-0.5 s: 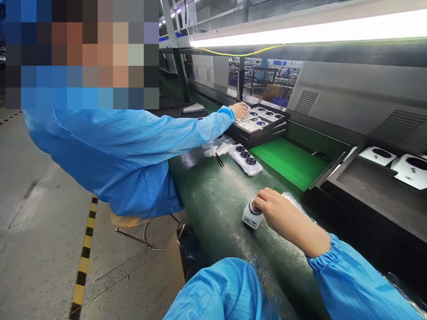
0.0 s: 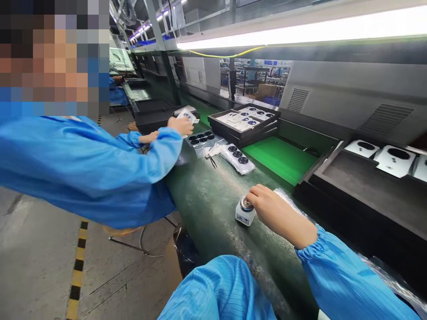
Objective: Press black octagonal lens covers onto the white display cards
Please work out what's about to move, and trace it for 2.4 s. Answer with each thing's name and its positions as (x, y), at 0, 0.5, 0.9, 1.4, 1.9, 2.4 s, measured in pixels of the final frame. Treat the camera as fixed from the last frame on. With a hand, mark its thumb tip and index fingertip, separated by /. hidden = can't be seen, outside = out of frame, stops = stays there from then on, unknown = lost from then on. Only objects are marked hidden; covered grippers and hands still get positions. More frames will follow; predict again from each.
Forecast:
right hand: (258, 201)/(250, 210) outside outside outside outside outside

